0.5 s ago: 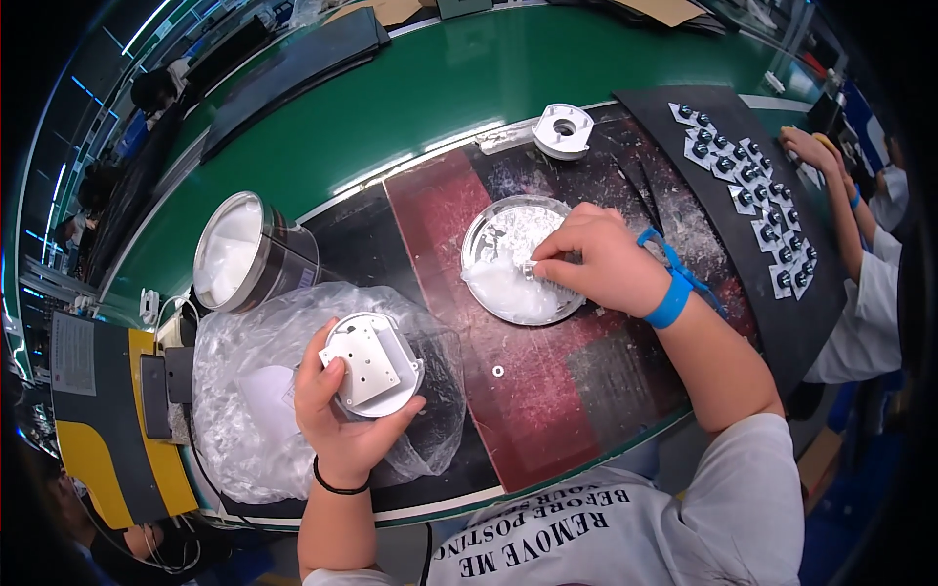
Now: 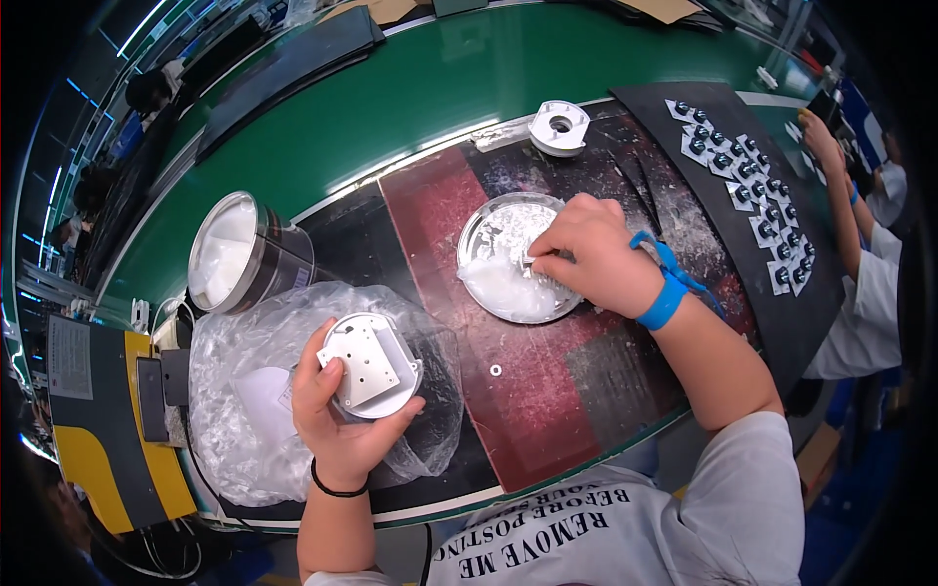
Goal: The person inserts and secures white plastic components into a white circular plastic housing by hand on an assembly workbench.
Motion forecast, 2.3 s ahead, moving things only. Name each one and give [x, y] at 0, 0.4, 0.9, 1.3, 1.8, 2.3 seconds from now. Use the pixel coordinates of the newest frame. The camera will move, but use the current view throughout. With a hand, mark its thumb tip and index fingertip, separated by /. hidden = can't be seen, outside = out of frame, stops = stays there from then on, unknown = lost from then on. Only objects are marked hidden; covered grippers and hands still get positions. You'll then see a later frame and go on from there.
small white plastic component: [528, 262] [533, 243] [533, 248] [525, 256] [522, 262] [523, 263]
right hand: [544, 267]/[540, 257] [544, 243]/[538, 251] [542, 247]/[530, 245] [535, 262]/[534, 251] stops

